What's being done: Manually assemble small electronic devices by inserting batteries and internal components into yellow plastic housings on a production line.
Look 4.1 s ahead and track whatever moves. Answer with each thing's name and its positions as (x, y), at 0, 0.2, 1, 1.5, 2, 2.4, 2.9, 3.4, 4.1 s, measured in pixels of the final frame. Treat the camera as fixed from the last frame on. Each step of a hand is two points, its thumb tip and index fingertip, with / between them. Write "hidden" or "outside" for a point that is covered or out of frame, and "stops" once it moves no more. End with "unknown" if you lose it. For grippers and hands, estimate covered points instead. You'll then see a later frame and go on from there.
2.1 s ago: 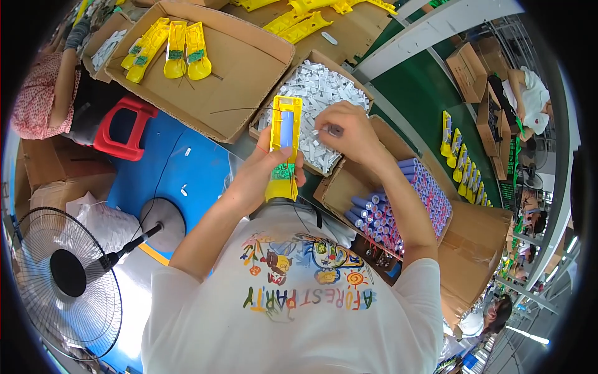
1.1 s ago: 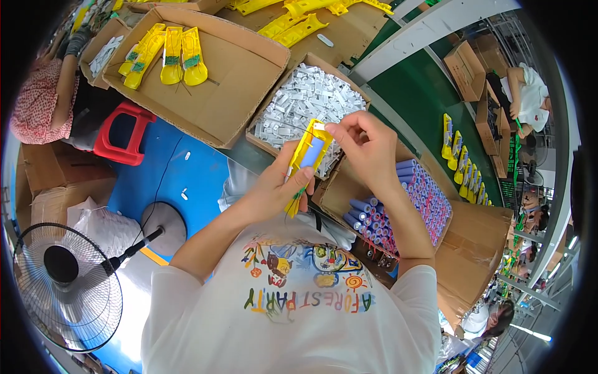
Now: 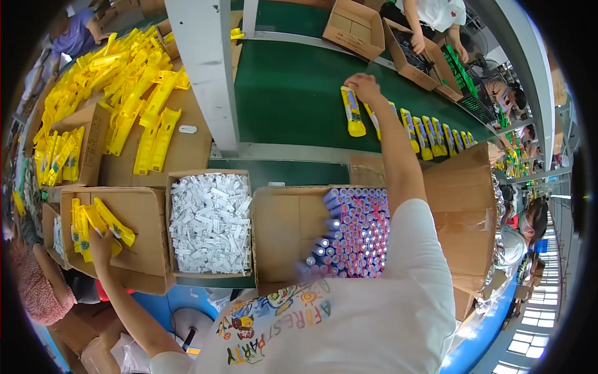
yellow plastic housing: (352, 110) (348, 140) stops
yellow plastic housing: (101, 229) (100, 243) (248, 272) (254, 259) (259, 284) (243, 289) (183, 289) (205, 294) (347, 95)
purple cylindrical battery: (351, 100) (350, 105) (322, 187) stops
purple cylindrical battery: hidden hidden hidden hidden (288, 278) (240, 266) (174, 279) (202, 275) (348, 83)
purple cylindrical battery: hidden hidden hidden hidden hidden (283, 231) (290, 246) stops
small white plastic piece: hidden hidden hidden hidden hidden hidden (231, 222) (203, 232) hidden
left hand: (104, 227)/(92, 218) (105, 243)/(97, 222) (263, 263)/(254, 230) (267, 254)/(260, 227) (271, 278)/(271, 255) (259, 284)/(257, 250) (200, 277)/(191, 250) (223, 269)/(227, 249) (103, 224)/(88, 223)
right hand: (348, 84)/(344, 81) (338, 93)/(333, 83) (268, 257)/(273, 245) (278, 265)/(278, 261) (306, 273)/(296, 266) (267, 281)/(242, 275) (226, 229)/(219, 224) (209, 235)/(229, 229) (354, 63)/(352, 59)

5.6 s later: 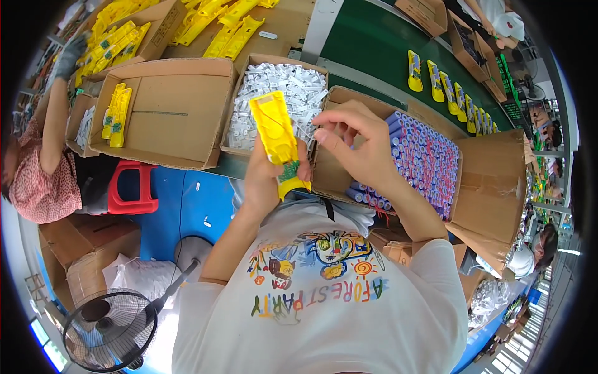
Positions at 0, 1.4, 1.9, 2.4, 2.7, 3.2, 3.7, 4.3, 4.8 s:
yellow plastic housing: (279, 144) (217, 141) (263, 151) (288, 143) (402, 43) (413, 62) stops
yellow plastic housing: (120, 118) (120, 118) (120, 118) (120, 118) (120, 118) (214, 117) (252, 126) (291, 140) (323, 138)
purple cylindrical battery: hidden (205, 125) (263, 135) (290, 133) (406, 35) (409, 43) (414, 58) stops
left hand: (286, 171)/(289, 119) (222, 144)/(218, 119) (263, 154)/(272, 127) (298, 153)/(299, 124) (99, 132)/(87, 127) (213, 126)/(207, 112) (267, 116)/(276, 102) (291, 143)/(301, 121) (310, 147)/(307, 120)
right hand: (321, 131)/(322, 118) (276, 126)/(273, 116) (285, 103)/(285, 99) (295, 100)/(290, 86) (409, 23)/(408, 23) (402, 58)/(396, 53) (333, 151)/(324, 134) (322, 160)/(315, 153) (323, 152)/(329, 142)

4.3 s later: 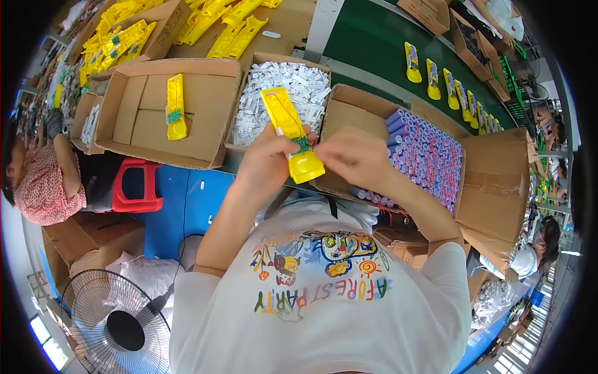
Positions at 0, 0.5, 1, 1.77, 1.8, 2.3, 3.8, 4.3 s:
yellow plastic housing: (292, 135) (321, 134) (342, 122) (337, 156) (336, 156) (245, 135) (406, 42) (412, 63)
yellow plastic housing: (176, 108) (176, 108) (176, 108) (176, 108) (176, 108) (176, 108) (176, 108) (261, 113)
purple cylindrical battery: hidden hidden hidden (345, 135) (340, 135) (240, 121) (412, 33) (413, 56)
left hand: (293, 140)/(303, 118) (312, 144)/(309, 118) (332, 144)/(329, 119) (341, 167)/(342, 134) (341, 167)/(342, 133) (253, 144)/(246, 118) (164, 95)/(155, 86) (280, 106)/(267, 88)
right hand: (325, 157)/(317, 150) (326, 148)/(331, 139) (338, 162)/(344, 164) (362, 165)/(353, 142) (356, 171)/(343, 147) (302, 116)/(295, 110) (417, 17)/(412, 13) (318, 121)/(298, 106)

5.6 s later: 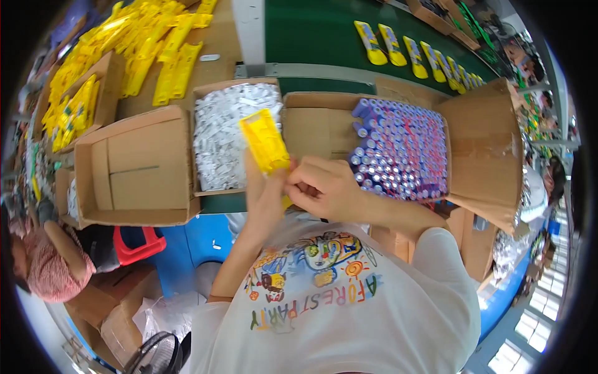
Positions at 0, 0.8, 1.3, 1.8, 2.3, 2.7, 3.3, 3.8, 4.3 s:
yellow plastic housing: (268, 154) (290, 172) (226, 180) (240, 182) (257, 177) (267, 179) (362, 43) (376, 40) (376, 40)
shallow cardboard tray: (136, 168) (136, 168) (136, 168) (136, 168) (136, 168) (136, 168) (133, 176) (118, 206) (63, 93)
purple cylindrical battery: hidden (287, 154) (214, 166) (228, 168) (248, 162) (261, 165) (361, 32) (368, 34) (376, 35)
small white plastic piece: hidden hidden hidden (265, 121) (246, 126) (244, 141) hidden hidden hidden
left hand: (279, 166)/(270, 142) (306, 183)/(291, 146) (233, 185)/(217, 157) (230, 190)/(233, 161) (253, 172)/(256, 158) (266, 180)/(267, 163) (143, 221)/(123, 237) (135, 272)/(132, 253) (80, 127)/(76, 147)
right hand: (289, 190)/(296, 185) (313, 177)/(286, 167) (255, 132)/(253, 128) (262, 129)/(258, 124) (246, 122)/(245, 120) (252, 139)/(269, 134) (362, 17)/(358, 15) (260, 1)/outside outside

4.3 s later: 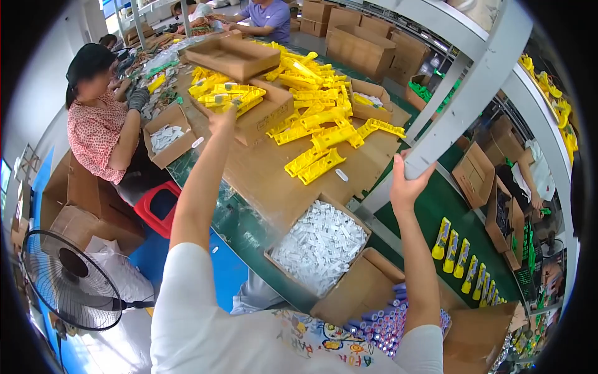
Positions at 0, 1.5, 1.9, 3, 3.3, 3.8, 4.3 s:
yellow plastic housing: hidden (218, 141) (232, 140) (333, 264) (345, 277) (335, 275) (335, 286)
cardboard box of yellow housings: (241, 105) (251, 182) stops
left hand: (231, 107)/(213, 112) (223, 219)/(228, 223) (227, 158)/(225, 147) (333, 281)/(342, 251) (334, 295)/(343, 259) (329, 285)/(339, 270) (331, 294)/(344, 270)
right hand: (397, 157)/(420, 147) (398, 151)/(417, 148) (404, 169)/(421, 161) (352, 303)/(351, 304) (350, 289)/(355, 286) (392, 300)/(399, 293) (340, 308)/(338, 290)

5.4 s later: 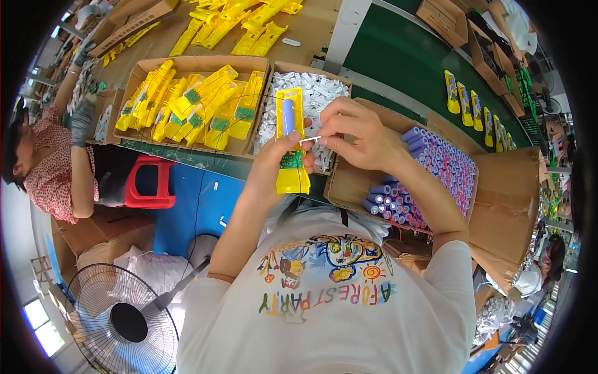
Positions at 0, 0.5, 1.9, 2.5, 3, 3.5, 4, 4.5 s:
yellow plastic housing: (292, 141) (297, 139) (437, 91) (442, 87) stops
yellow plastic housing: hidden hidden (205, 92) (322, 127) (330, 146) (348, 159) (266, 147) (277, 138)
purple cylindrical battery: (288, 119) (293, 128) (439, 84) (444, 81) stops
purple cylindrical battery: hidden hidden hidden hidden (410, 140) (357, 153) (259, 132) (274, 130)
left hand: (294, 132)/(307, 122) (323, 148)/(305, 123) (195, 104)/(195, 86) (334, 153)/(324, 115) (337, 163)/(338, 141) (353, 175)/(354, 144) (274, 158)/(267, 132) (294, 147)/(275, 124)
right hand: (325, 141)/(326, 137) (320, 146)/(319, 140) (440, 66)/(439, 62) (362, 141)/(356, 134) (413, 143)/(414, 133) (360, 161)/(364, 168) (299, 118)/(303, 112) (304, 136)/(299, 124)

